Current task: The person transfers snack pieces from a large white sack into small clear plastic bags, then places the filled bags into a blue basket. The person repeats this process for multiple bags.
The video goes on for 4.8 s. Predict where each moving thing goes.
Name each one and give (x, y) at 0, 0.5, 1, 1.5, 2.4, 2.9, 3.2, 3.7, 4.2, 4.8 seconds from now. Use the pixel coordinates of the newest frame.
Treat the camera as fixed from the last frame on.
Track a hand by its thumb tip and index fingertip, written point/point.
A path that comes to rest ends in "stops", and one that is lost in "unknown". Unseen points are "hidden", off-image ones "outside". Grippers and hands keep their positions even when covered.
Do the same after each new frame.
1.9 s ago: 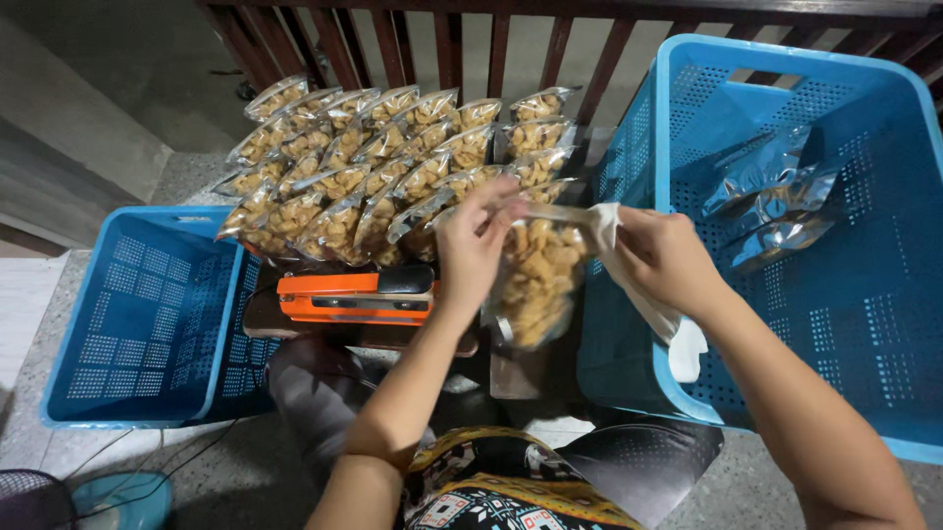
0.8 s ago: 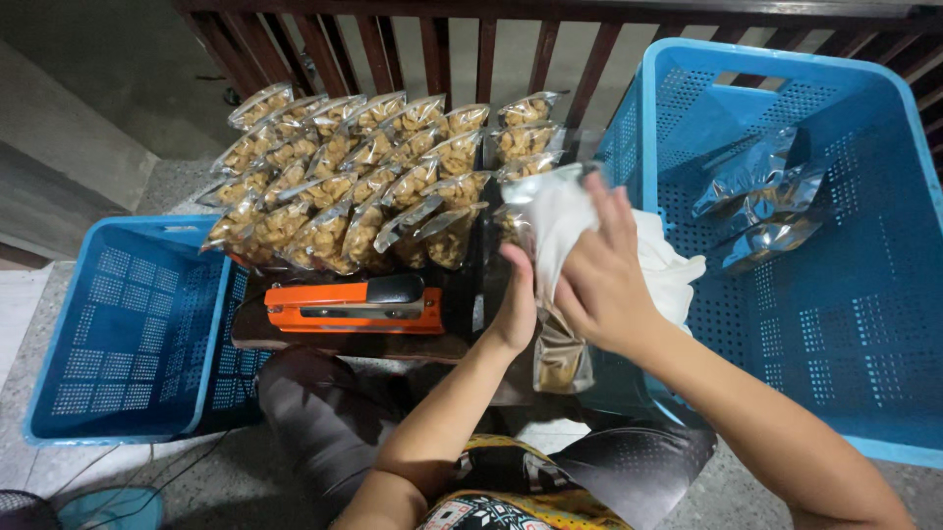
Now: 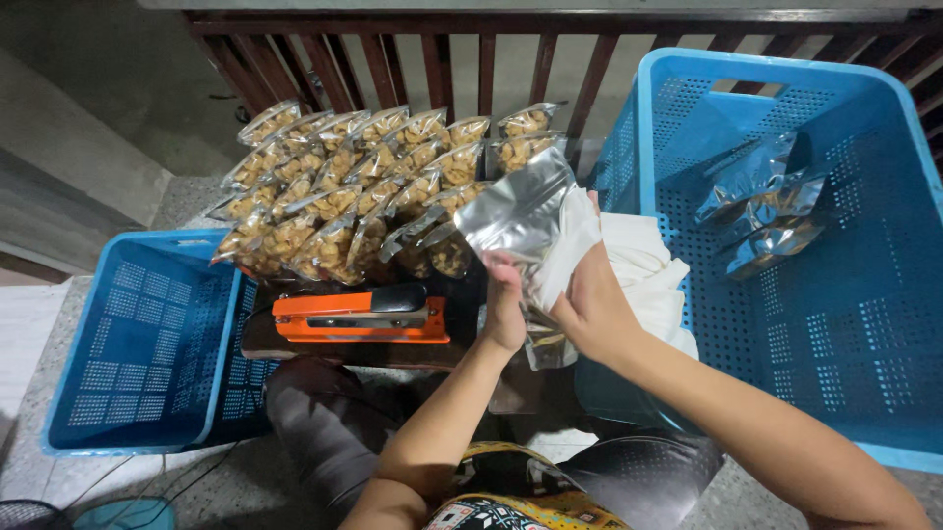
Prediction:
white cloth: (622, 268) (617, 279) (619, 272) (604, 282) (609, 275) (622, 294) (616, 261) (589, 278) (603, 263) (605, 278)
clear and foil snack pouch: (530, 250) (519, 241) (530, 242) (478, 211) (446, 205) (482, 198) (515, 163) (530, 213) (540, 227) (471, 208)
left hand: (498, 275)/(525, 248) (470, 259)/(514, 227) (500, 242)/(519, 214) (427, 208)/(436, 187) (365, 203)/(375, 185) (401, 185)/(427, 155) (433, 164)/(448, 151) (456, 208)/(538, 194) (500, 253)/(555, 214) (413, 227)/(455, 174)
right hand: (545, 281)/(575, 200) (538, 284)/(560, 213) (543, 270)/(551, 207) (513, 314)/(516, 251) (528, 298)/(547, 258) (565, 219)/(530, 226) (569, 247)/(574, 206) (520, 306)/(533, 284) (532, 283)/(537, 230) (518, 289)/(535, 226)

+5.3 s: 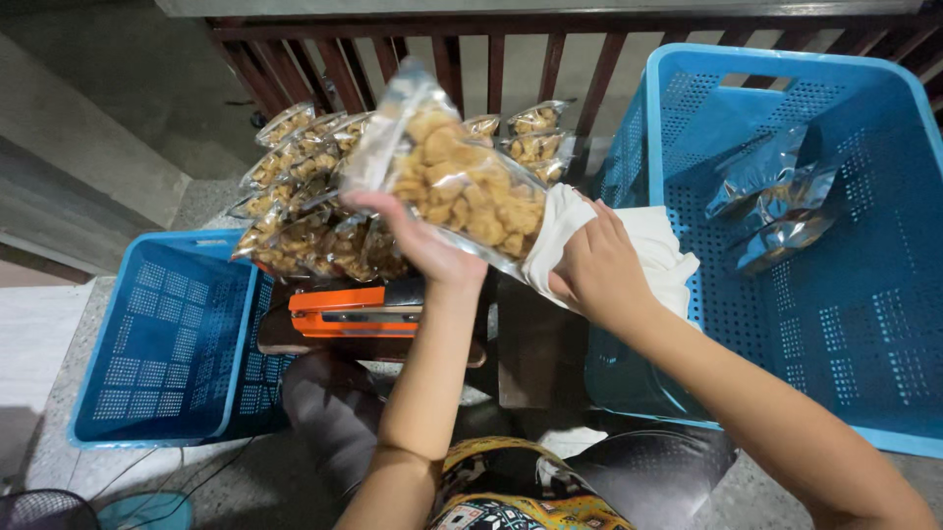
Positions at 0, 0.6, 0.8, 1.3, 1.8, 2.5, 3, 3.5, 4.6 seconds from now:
white cloth: (616, 258) (625, 270) (670, 243) (766, 213) (873, 315) (931, 296) (895, 228) (666, 293) (647, 283)
clear and foil snack pouch: (454, 184) (488, 220) (544, 271) (529, 251) (543, 232) stops
clear and foil snack pouch: (782, 241) (782, 241) (782, 241) (782, 241) (782, 241) (816, 214) outside (523, 300) (549, 322)
left hand: (362, 210)/(401, 142) (464, 191)/(461, 179) (537, 240)/(540, 230) (510, 239)/(515, 226) (600, 224)/(599, 176) (815, 241)/(809, 245) (924, 75)/(924, 52) (510, 212)/(521, 204) (542, 242)/(529, 220)
right hand: (545, 281)/(565, 219) (620, 261)/(608, 235) (695, 196)/(683, 169) (894, 131)/(837, 127) outside outside outside (618, 250)/(609, 242) (624, 238)/(605, 234)

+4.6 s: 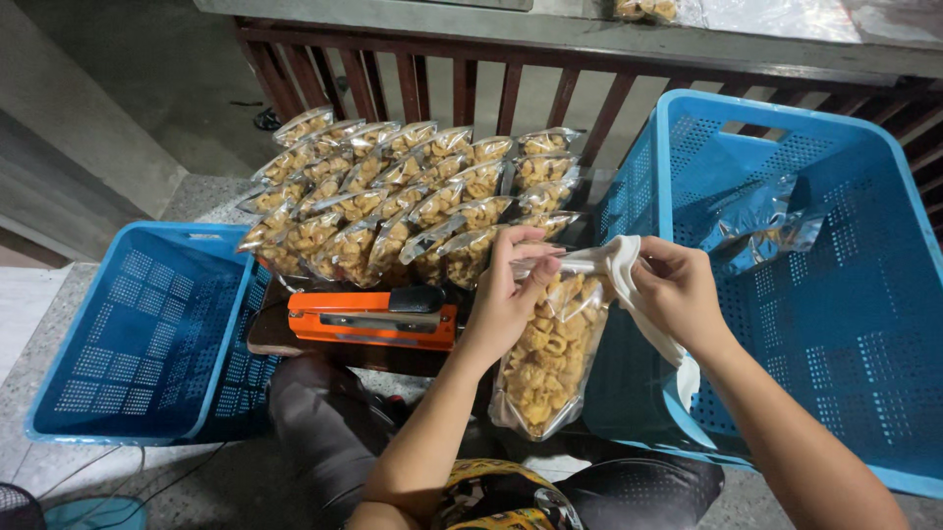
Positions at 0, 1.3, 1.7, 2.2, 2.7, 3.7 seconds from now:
white cloth: (648, 309) (644, 275) (654, 301) (655, 304) (655, 306) (645, 317)
clear and foil snack pouch: (553, 342) (546, 356) (542, 355) (541, 350) (525, 337) (513, 330)
left hand: (553, 262)/(539, 239) (551, 271)/(575, 267) (562, 278)/(573, 276) (558, 272)/(560, 274) (544, 259)/(544, 270) (521, 255)/(532, 253)
right hand: (629, 263)/(610, 259) (588, 295)/(585, 265) (591, 302)/(581, 287) (601, 294)/(583, 289) (588, 302)/(580, 283) (596, 311)/(585, 293)

